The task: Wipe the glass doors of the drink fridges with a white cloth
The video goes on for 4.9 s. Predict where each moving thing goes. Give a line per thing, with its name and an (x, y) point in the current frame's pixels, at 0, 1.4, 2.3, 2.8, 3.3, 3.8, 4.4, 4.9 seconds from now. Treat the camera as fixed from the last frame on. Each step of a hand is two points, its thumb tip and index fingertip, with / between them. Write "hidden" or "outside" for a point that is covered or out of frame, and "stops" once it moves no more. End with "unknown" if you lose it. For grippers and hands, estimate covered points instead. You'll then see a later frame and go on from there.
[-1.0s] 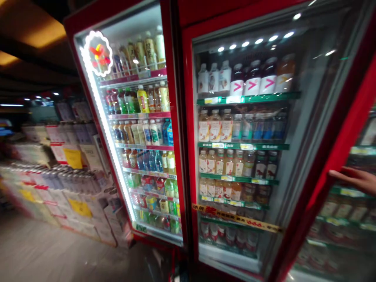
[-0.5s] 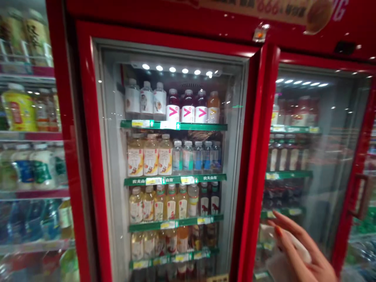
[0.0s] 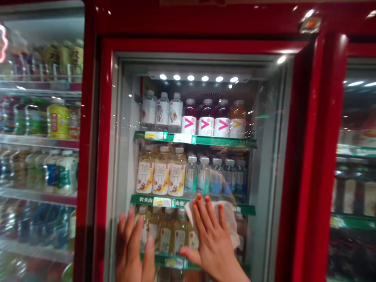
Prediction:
white cloth: (213, 225) (233, 169) (190, 158) (199, 136) (180, 156) (214, 202) (244, 213) (172, 199)
left hand: (153, 224)/(145, 206) (153, 212)/(144, 197) (146, 205)/(138, 189) (145, 204)/(137, 189) (147, 206)/(137, 189) (146, 206)/(137, 189) (146, 206)/(138, 189) (165, 242)/(165, 206)
right hand: (193, 235)/(205, 203) (209, 172)/(211, 147) (166, 166)/(163, 141) (175, 138)/(179, 114) (163, 160)/(156, 138) (187, 205)/(187, 183) (216, 213)/(225, 195) (188, 215)/(204, 193)

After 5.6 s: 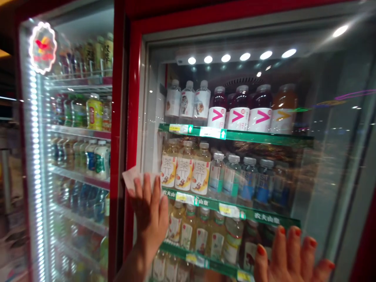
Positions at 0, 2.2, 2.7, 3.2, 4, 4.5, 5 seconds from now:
white cloth: (143, 190) (191, 247) (184, 253) (178, 260) (232, 173) (209, 158) (229, 81)
left hand: (164, 201)/(161, 181) (205, 264)/(206, 241) unknown
right hand: (261, 246)/(283, 235) (271, 267)/(292, 258) (271, 266)/(290, 258) (271, 267)/(291, 259) (288, 238)/(308, 218) (306, 200)/(325, 174) (287, 162)/(317, 134)

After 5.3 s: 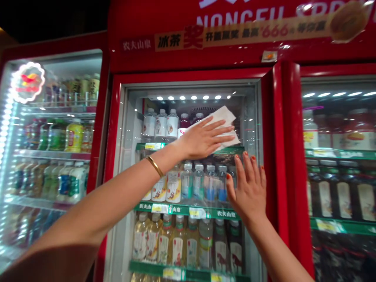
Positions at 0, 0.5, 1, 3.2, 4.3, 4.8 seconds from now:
white cloth: (219, 131) (232, 93) (231, 94) (124, 240) (130, 225) (134, 219)
left hand: (219, 136)/(233, 125) (246, 110)/(251, 96) (250, 108)/(250, 94) (144, 252)/(130, 236) unknown
right hand: (227, 172)/(236, 154) (233, 180)/(241, 164) (234, 182)/(241, 164) (228, 249)/(234, 234) (228, 251)/(233, 237) (229, 252)/(234, 236)

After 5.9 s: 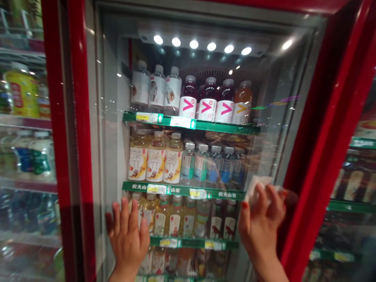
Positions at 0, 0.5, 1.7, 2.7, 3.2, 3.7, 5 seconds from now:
white cloth: (266, 200) (258, 217) (203, 245) (206, 212) (226, 184) (241, 163) (216, 154)
left hand: (143, 219)/(134, 205) (144, 219)/(134, 205) (141, 220)/(133, 207) (139, 210)/(130, 193) (138, 209)/(130, 193) (135, 183)/(128, 163) (150, 168)/(139, 144)
right hand: (231, 206)/(244, 189) (225, 221)/(239, 206) (190, 249)/(185, 231) (186, 217)/(185, 198) (200, 190)/(204, 169) (212, 170)/(218, 147) (197, 164)/(196, 139)

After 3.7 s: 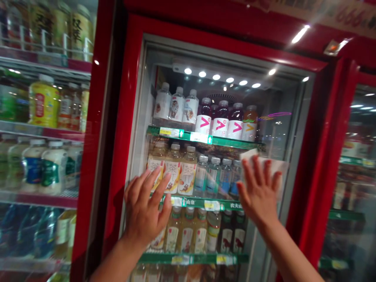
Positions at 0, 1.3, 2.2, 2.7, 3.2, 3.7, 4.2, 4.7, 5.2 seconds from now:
white cloth: (263, 176) (240, 168) (237, 133) (268, 112) (276, 90) (217, 61) (226, 75) (285, 163) (273, 206)
left hand: (168, 194)/(171, 176) (180, 179)/(178, 158) (176, 176)/(177, 155) (181, 137)/(179, 110) (181, 137)/(167, 108) (172, 137)/(163, 111) (155, 153)/(133, 119) (171, 147)/(161, 117) (161, 206)/(159, 189)
right hand: (234, 181)/(241, 161) (221, 176)/(221, 154) (214, 148)/(213, 122) (237, 116)/(243, 95) (239, 78)/(259, 63) (176, 65)/(183, 37) (188, 78)/(194, 56) (253, 160)/(273, 140) (242, 207)/(260, 191)

